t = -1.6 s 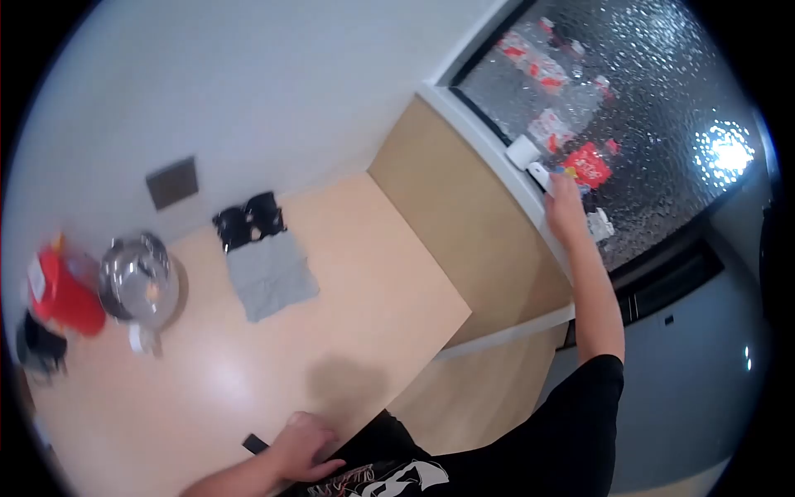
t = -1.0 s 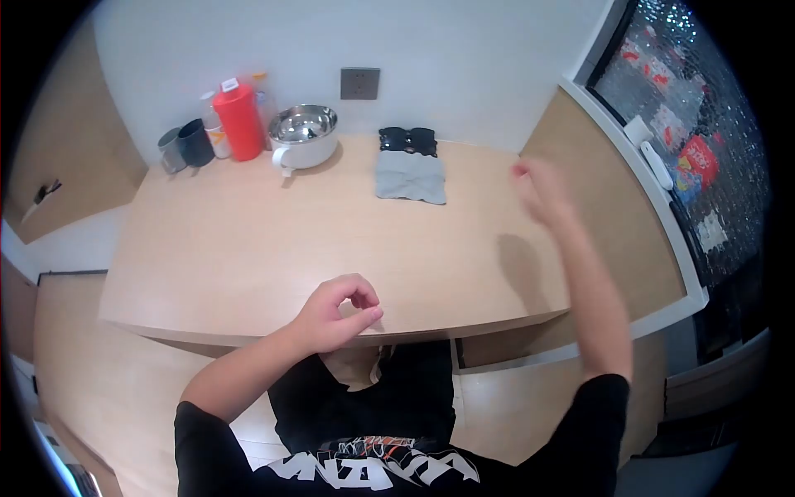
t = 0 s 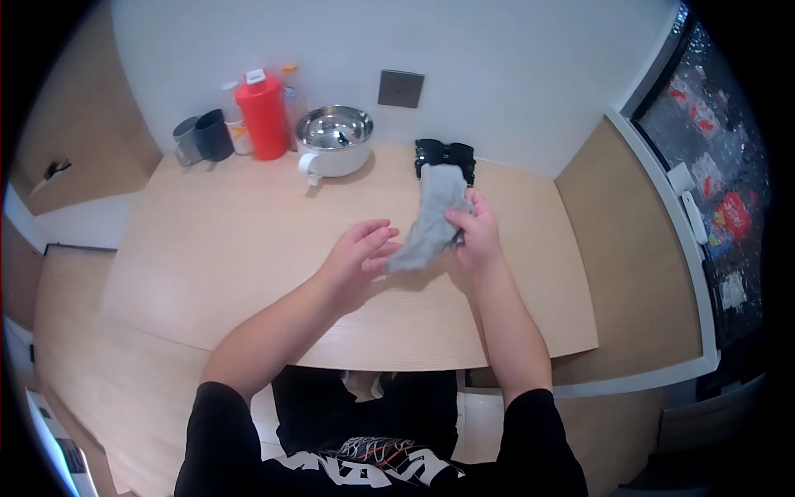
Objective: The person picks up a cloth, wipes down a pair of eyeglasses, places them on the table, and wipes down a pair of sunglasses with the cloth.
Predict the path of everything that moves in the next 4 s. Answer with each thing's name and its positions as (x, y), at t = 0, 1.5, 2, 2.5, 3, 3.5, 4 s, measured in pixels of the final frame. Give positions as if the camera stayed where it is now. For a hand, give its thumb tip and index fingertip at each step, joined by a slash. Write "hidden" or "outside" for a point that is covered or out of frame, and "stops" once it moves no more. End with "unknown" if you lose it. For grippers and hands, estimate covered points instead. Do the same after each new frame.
gray cleaning cloth: (434, 219) (389, 251) (377, 257) (358, 245) (372, 237) (327, 207) (379, 273)
clear wire-frame eyeglasses: hidden (441, 191) (445, 196) (452, 202) (429, 217) (431, 210) (397, 226)
left hand: (386, 234)/(390, 224) (382, 254)/(385, 227) (379, 237)/(378, 226) (361, 223)/(363, 213) (348, 212)/(368, 205) (313, 197)/(312, 175) (388, 252)/(395, 239)
right hand: (448, 212)/(450, 191) (441, 217)/(447, 202) (460, 218)/(470, 195) (466, 217)/(473, 196) (440, 220)/(440, 205) (443, 225)/(448, 221) (406, 258)/(410, 242)

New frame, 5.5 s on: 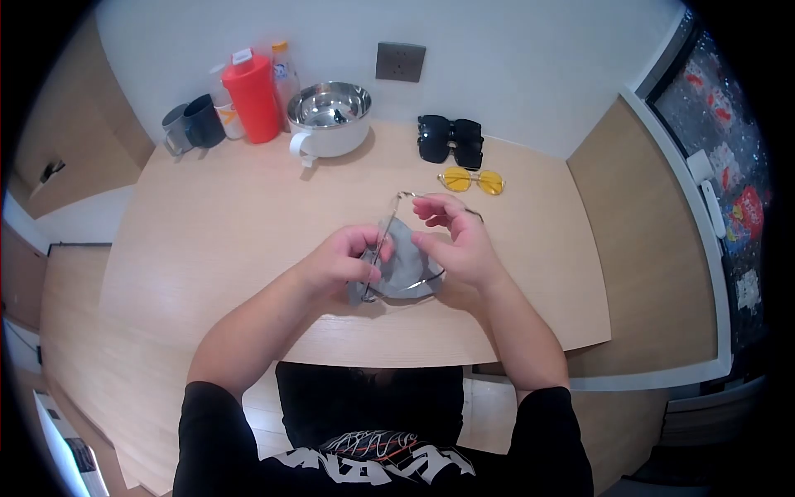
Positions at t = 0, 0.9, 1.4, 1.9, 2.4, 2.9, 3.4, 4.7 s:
gray cleaning cloth: (400, 266) (432, 229) (438, 280) (432, 277) (428, 273) (427, 267) (426, 277) (419, 284)
clear wire-frame eyeglasses: (422, 214) (329, 204) (386, 229) (406, 239) stops
left hand: (375, 277)/(380, 259) (349, 258)/(343, 230) (388, 258)/(389, 228) (391, 268)/(404, 237) (391, 270)/(403, 237) (392, 273)/(406, 239) (396, 275)/(410, 248) (394, 275)/(404, 243)
right hand: (417, 233)/(418, 209) (453, 200)/(442, 195) (434, 245)/(431, 243) (415, 239)/(428, 225) (418, 232)/(433, 236) (417, 232)/(448, 237) (410, 232)/(442, 242) (408, 235)/(432, 244)

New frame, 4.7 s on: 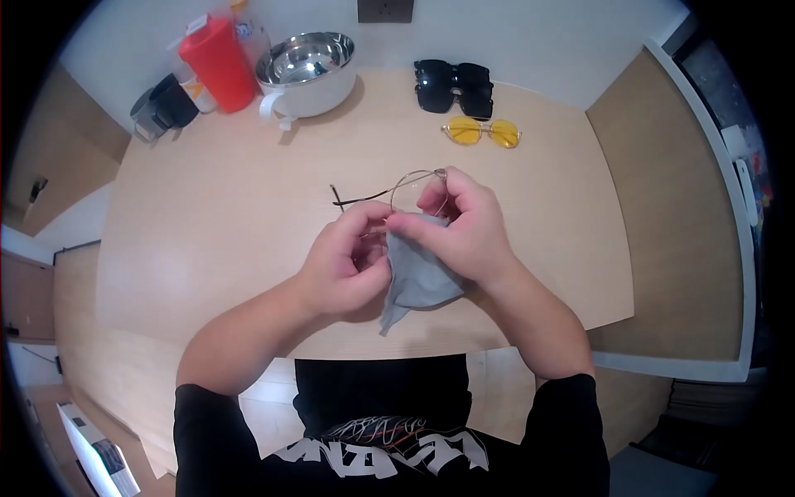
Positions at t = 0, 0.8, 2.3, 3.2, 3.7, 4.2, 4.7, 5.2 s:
gray cleaning cloth: (417, 270) (415, 254) (404, 263) (409, 247) (416, 245) (401, 259) (398, 258) (407, 241)
left hand: (387, 256)/(397, 216) (391, 232)/(385, 210) (383, 301)/(408, 221) (331, 273)/(399, 218) (339, 286)/(398, 221) (336, 280)/(402, 220) (325, 270)/(396, 213) (325, 267)/(395, 206)
right hand: (401, 207)/(432, 216) (406, 219)/(425, 215) (395, 222)/(436, 193) (420, 184)/(447, 186) (421, 190)/(456, 190) (401, 215)/(439, 214) (409, 204)/(443, 217) (438, 177)/(445, 198)

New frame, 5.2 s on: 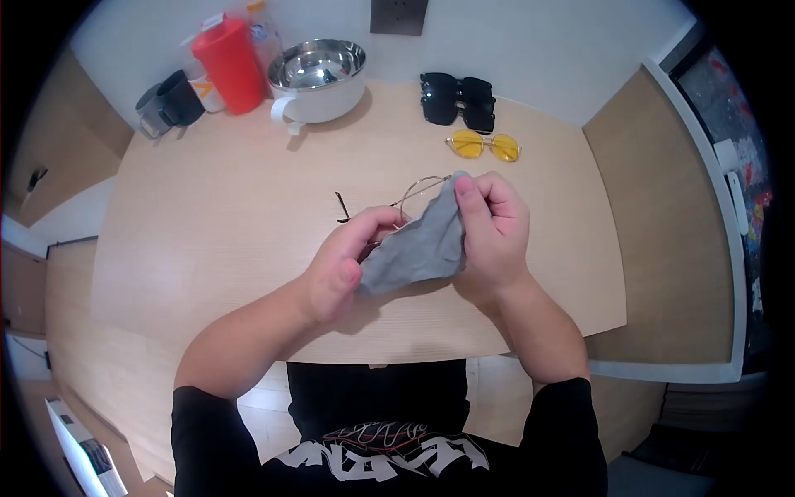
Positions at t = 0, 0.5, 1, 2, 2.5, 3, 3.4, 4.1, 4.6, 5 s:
gray cleaning cloth: (420, 247) (419, 262) (416, 257) (416, 269) (421, 258) (421, 255) (421, 255) (420, 274) (443, 245) (446, 255)
clear wire-frame eyeglasses: (406, 220) (411, 217) (410, 224) (420, 216) (414, 219) (414, 219) (414, 220) (418, 222) (447, 210) (450, 210)
left hand: (350, 267)/(408, 214) (351, 262)/(407, 227) (354, 270)/(410, 225) (377, 305)/(409, 226) (388, 322)/(407, 230) (389, 326)/(405, 228) (392, 327)/(407, 226) (349, 275)/(405, 218) (380, 274)/(419, 219) (401, 295)/(431, 216)
right hand: (452, 186)/(457, 207) (424, 211)/(452, 212) (427, 212)/(449, 212) (420, 215)/(445, 223) (423, 215)/(447, 214) (421, 221)/(443, 214) (419, 219)/(442, 217) (436, 209)/(450, 219) (475, 180)/(471, 200) (474, 187)/(482, 201)

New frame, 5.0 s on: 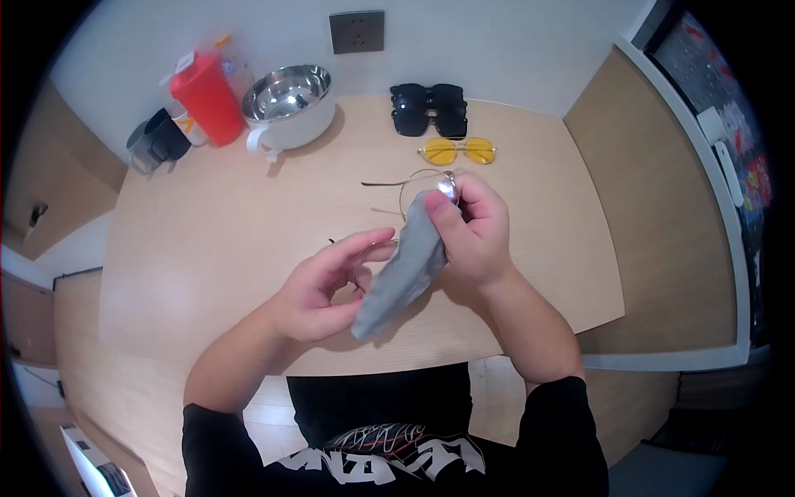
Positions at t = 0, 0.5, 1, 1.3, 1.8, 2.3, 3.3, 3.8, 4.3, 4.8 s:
gray cleaning cloth: (406, 267) (406, 253) (414, 261) (390, 292) (380, 305) (385, 295) (399, 284) stops
left hand: (367, 308)/(388, 231) (364, 299)/(387, 234) (359, 295)/(386, 228) (364, 286)/(382, 212) (377, 294)/(381, 215) (381, 298)/(383, 224) (368, 302)/(376, 227) (364, 306)/(375, 228) (360, 309)/(375, 232) (355, 309)/(373, 231)
right hand: (426, 199)/(439, 211) (439, 184)/(443, 207) (416, 200)/(442, 205) (369, 264)/(392, 254) (357, 281)/(386, 263) (367, 259)/(391, 242) (385, 240)/(429, 245) (385, 245)/(424, 250) (390, 244)/(421, 249) (391, 244)/(425, 247)

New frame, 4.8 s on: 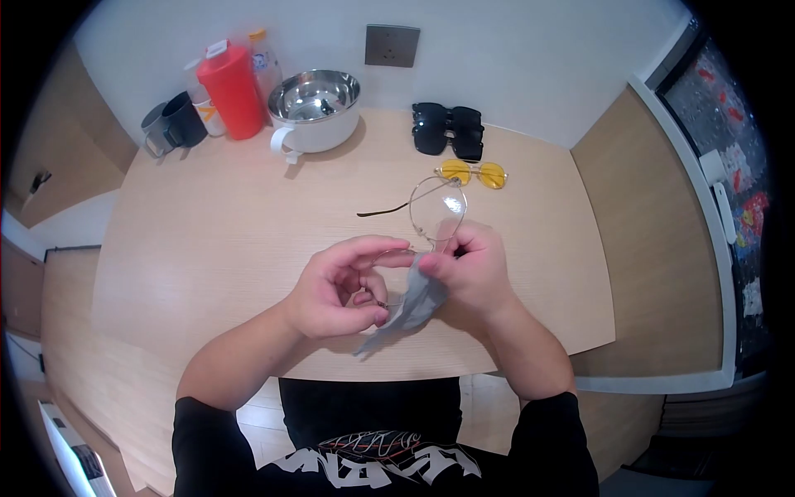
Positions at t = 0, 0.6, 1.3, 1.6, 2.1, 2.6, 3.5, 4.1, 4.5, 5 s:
gray cleaning cloth: (416, 301) (420, 295) (413, 305) (419, 302) (430, 289) (426, 290) (401, 307) (427, 292) (428, 292) (401, 317)
left hand: (377, 316)/(401, 244) (378, 317)/(403, 244) (380, 315)/(403, 247) (385, 311)/(409, 252) (386, 312)/(412, 255) (390, 305)/(412, 245) (402, 304)/(421, 247) (384, 302)/(410, 242) (389, 309)/(413, 244) (390, 305)/(409, 238)
right hand: (418, 258)/(446, 264) (418, 258)/(447, 259) (405, 279)/(439, 270) (417, 259)/(446, 261) (428, 244)/(455, 254) (417, 251)/(451, 256) (386, 277)/(419, 267) (407, 256)/(443, 260) (414, 244)/(448, 259) (393, 285)/(433, 287)

